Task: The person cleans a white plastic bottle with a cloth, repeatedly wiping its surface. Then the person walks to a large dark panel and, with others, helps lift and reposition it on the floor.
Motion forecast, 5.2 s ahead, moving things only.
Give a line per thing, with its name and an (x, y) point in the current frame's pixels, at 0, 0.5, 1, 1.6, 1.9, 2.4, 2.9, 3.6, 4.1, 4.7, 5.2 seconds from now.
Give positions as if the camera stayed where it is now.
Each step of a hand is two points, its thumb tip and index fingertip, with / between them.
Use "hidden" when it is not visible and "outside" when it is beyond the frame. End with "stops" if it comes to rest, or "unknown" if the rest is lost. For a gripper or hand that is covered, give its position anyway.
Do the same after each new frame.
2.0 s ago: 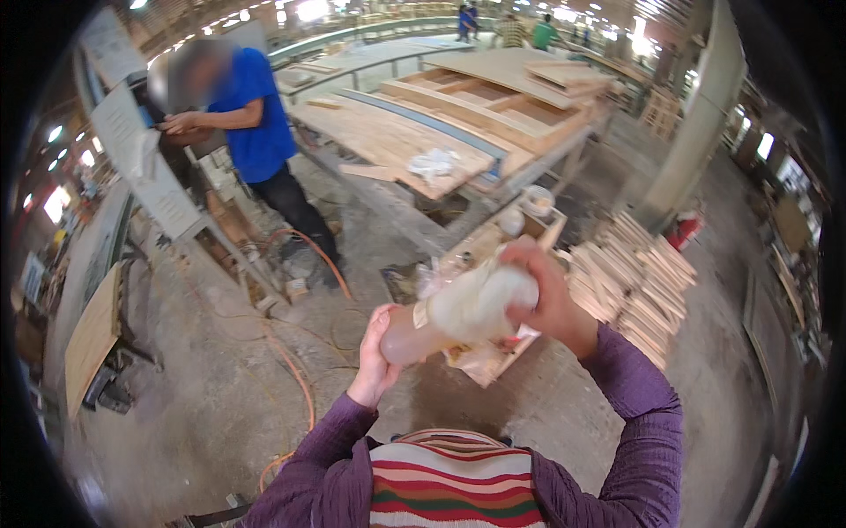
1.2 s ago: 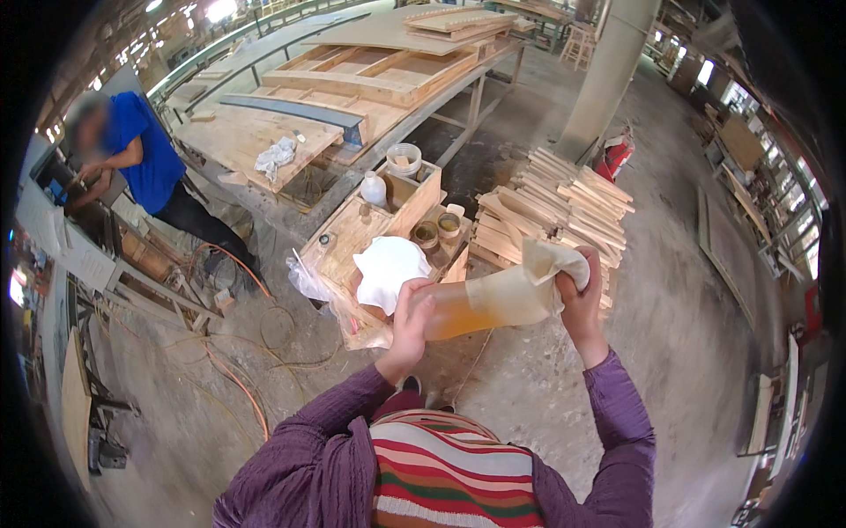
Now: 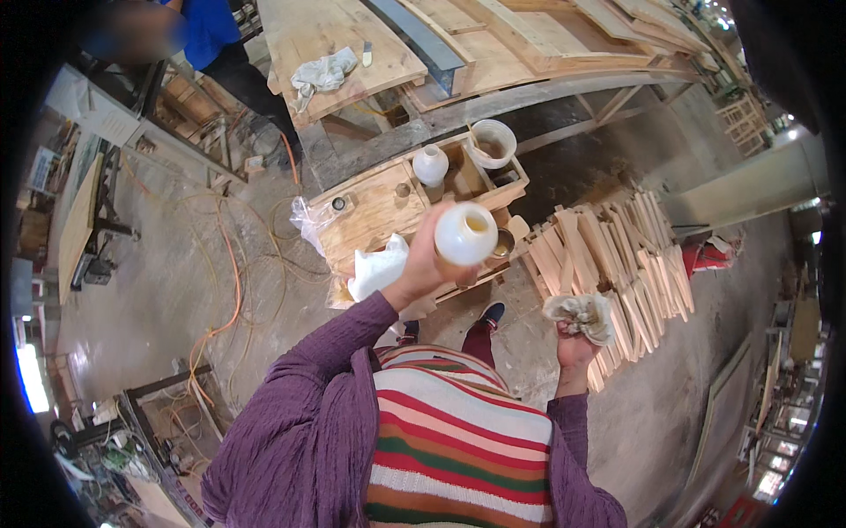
plastic bottle with amber liquid: (464, 240) (464, 168) (461, 179) stops
empty white plastic bottle: (430, 165) (430, 165) (430, 165) (430, 165) (423, 159) (428, 145) (418, 214) (283, 385) (212, 327) (176, 248) (143, 274)
white wiping cloth: (582, 317) (600, 240) (596, 237) (592, 320) (603, 324) (597, 323) (554, 232) (274, 323) (359, 211) (200, 249) (118, 255)
left hand: (478, 269)/(453, 205) (472, 180)/(425, 156) (464, 192)/(430, 179) (427, 188)/(398, 167) (432, 176)/(400, 145) (425, 149)/(383, 121) (434, 204)/(375, 172) (302, 378)/(258, 344) (206, 339)/(214, 301) (192, 262)/(187, 238) (167, 279)/(150, 242)
right hand: (610, 316)/(597, 295) (600, 245)/(586, 235) (591, 238)/(577, 234) (594, 321)/(595, 319) (595, 324)/(595, 324) (586, 317)/(584, 315) (540, 235)/(539, 216) (279, 311)/(267, 293) (380, 186)/(368, 178) (207, 242)/(202, 229) (130, 253)/(136, 210)

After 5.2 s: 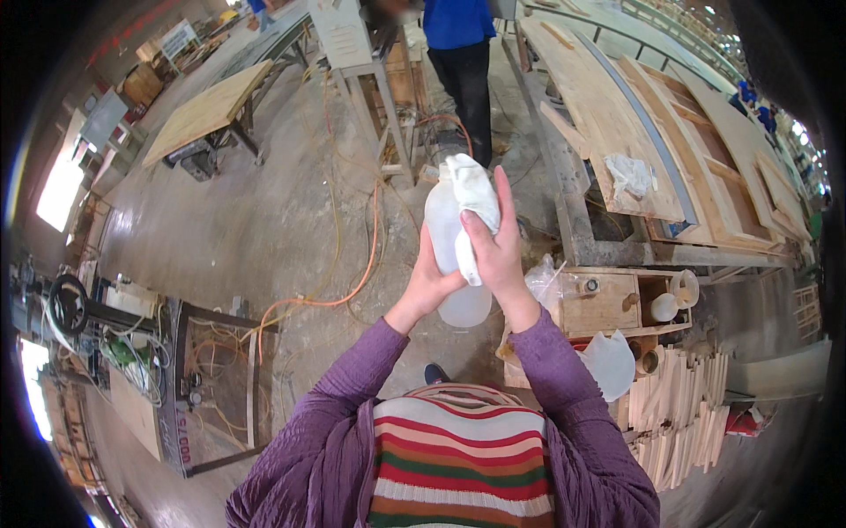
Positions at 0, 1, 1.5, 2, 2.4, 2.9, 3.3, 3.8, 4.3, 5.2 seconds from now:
empty white plastic bottle: (453, 247) (537, 155) (606, 104) (634, 138) (633, 135) (634, 134) (634, 135) (634, 136) (634, 136) (632, 129)
white wiping cloth: (472, 209) (598, 147) (664, 189) (672, 201) stops
small metal scraper blade: (653, 178) (653, 178) (653, 178) (653, 184) (679, 140) (643, 97) (643, 97) (641, 96) (638, 100) (641, 90)
left hand: (477, 273)/(443, 209) (540, 178)/(540, 144) (616, 119)/(608, 94) (623, 160)/(624, 130) (622, 157)/(623, 129) (622, 158)/(621, 128) (623, 158)/(621, 128) (623, 158)/(621, 128) (622, 158)/(621, 129) (619, 152)/(620, 127)
right hand: (470, 216)/(494, 175) (603, 137)/(603, 125) (684, 185)/(692, 183) (655, 194)/(658, 196) (670, 154)/(675, 154) (652, 118)/(649, 109) (651, 117)/(650, 111) (651, 116)/(649, 109) (645, 122)/(644, 114) (651, 107)/(651, 100)

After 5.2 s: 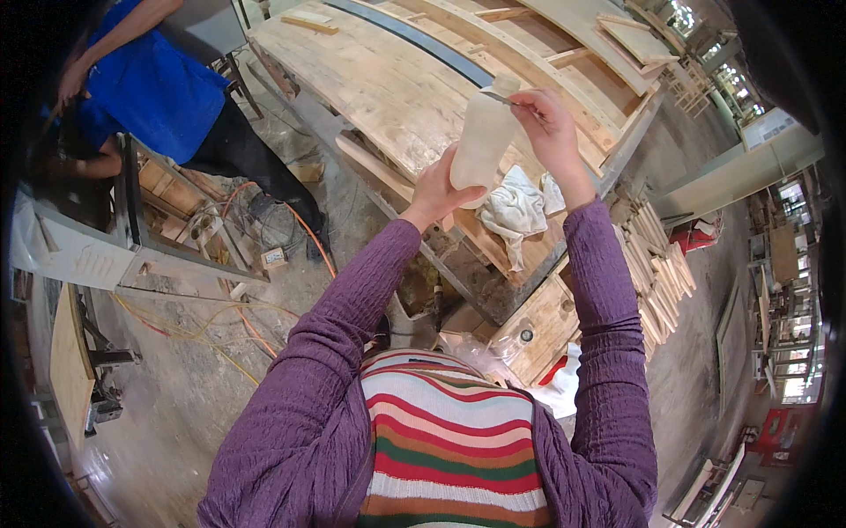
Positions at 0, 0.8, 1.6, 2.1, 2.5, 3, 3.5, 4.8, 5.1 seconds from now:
empty white plastic bottle: (484, 136) (484, 133) (491, 132) (504, 144) (493, 139) (488, 132) (487, 134) (497, 140) (500, 144)
small metal scraper blade: (498, 98) hidden (496, 90) (524, 98) (523, 108) hidden hidden (496, 129) hidden
right hand: (516, 108)/(512, 98) (502, 117)/(494, 110) (510, 111)/(502, 100) (536, 106)/(531, 98) (520, 123)/(519, 114) (518, 123)/(517, 115) (510, 135)/(510, 126) (512, 144)/(508, 133) (514, 150)/(511, 138)

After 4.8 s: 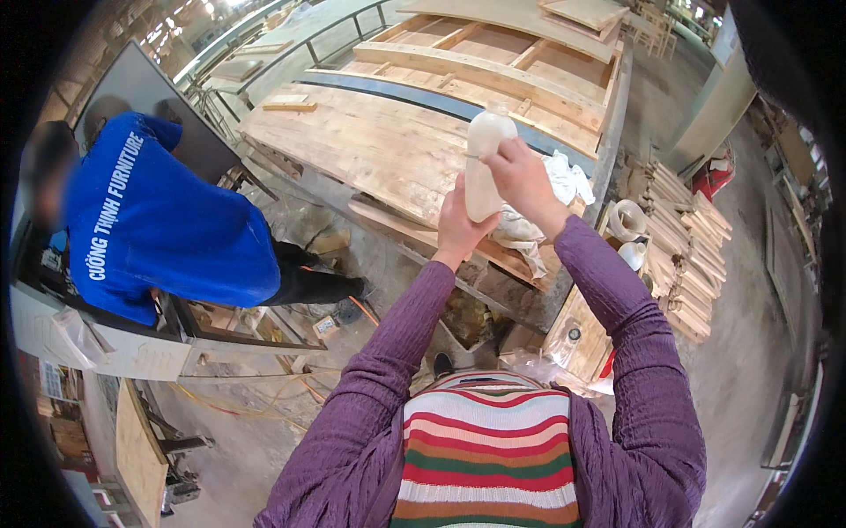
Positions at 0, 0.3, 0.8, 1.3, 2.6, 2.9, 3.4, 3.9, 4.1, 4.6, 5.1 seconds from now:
empty white plastic bottle: (485, 165) (490, 167) (496, 161) (496, 164) (505, 166) (499, 167) (484, 165) (489, 163) (489, 168) (480, 172) (482, 169)
small metal scraper blade: (476, 157) hidden hidden hidden hidden (517, 121) (497, 156) (478, 189) (489, 164) (508, 126) (490, 129)
right hand: (497, 165)/(489, 156) (500, 169)/(493, 160) (504, 180)/(497, 173) (508, 168)/(501, 158) (525, 158)/(517, 148) (526, 140)/(522, 135) (507, 152)/(501, 145) (497, 195)/(489, 185) (499, 179)/(498, 169) (521, 138)/(513, 126) (505, 145)/(494, 135)

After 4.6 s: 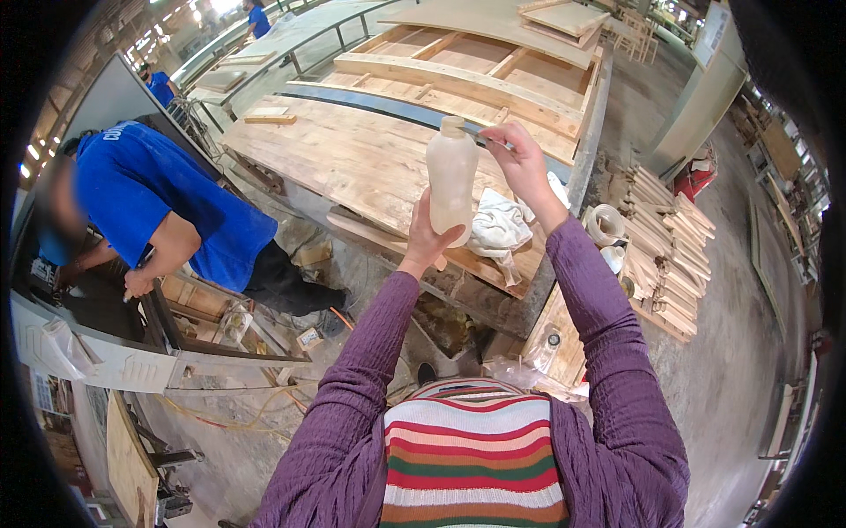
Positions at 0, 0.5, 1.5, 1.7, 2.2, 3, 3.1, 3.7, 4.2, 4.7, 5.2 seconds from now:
small metal scraper blade: (476, 136) (458, 140) (468, 143) (467, 144) (469, 146) (450, 176) (447, 180) (446, 176) (459, 163) (469, 146) (470, 128)
right hand: (489, 147)/(481, 136) (473, 155)/(462, 145) (479, 158)/(467, 149) (477, 159)/(467, 150) (479, 157)/(470, 149) (476, 175)/(464, 166) (470, 186)/(458, 179) (470, 174)/(460, 168) (480, 169)/(472, 163) (475, 159)/(464, 150) (483, 146)/(471, 136)

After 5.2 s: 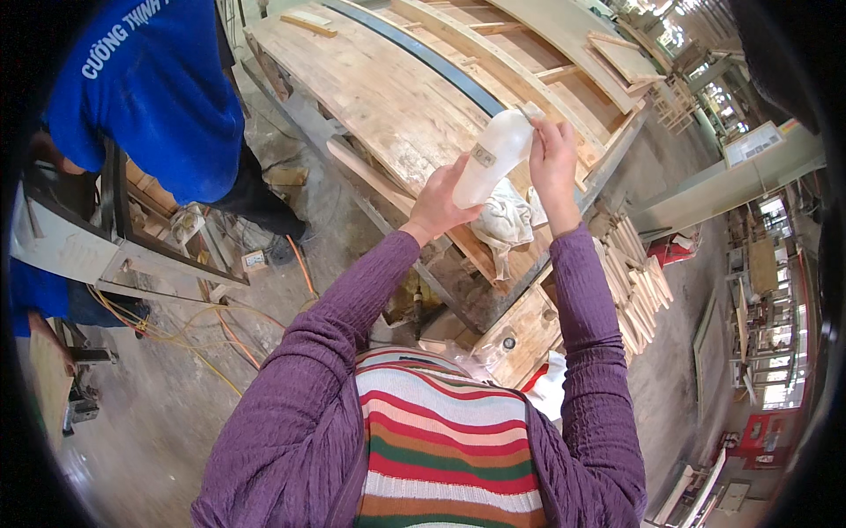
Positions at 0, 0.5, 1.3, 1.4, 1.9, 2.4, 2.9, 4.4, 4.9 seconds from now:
small metal scraper blade: (527, 117) (530, 123) (537, 124) (519, 129) (536, 123) (512, 127) (524, 125) (519, 139) (501, 148)
right hand: (531, 139)/(525, 125) (537, 141)/(534, 129) (543, 143)/(539, 132) (533, 148)/(528, 137) (543, 140)/(537, 129) (536, 139)/(530, 128) (536, 141)/(532, 129) (525, 162)/(520, 150) (514, 170)/(511, 159)

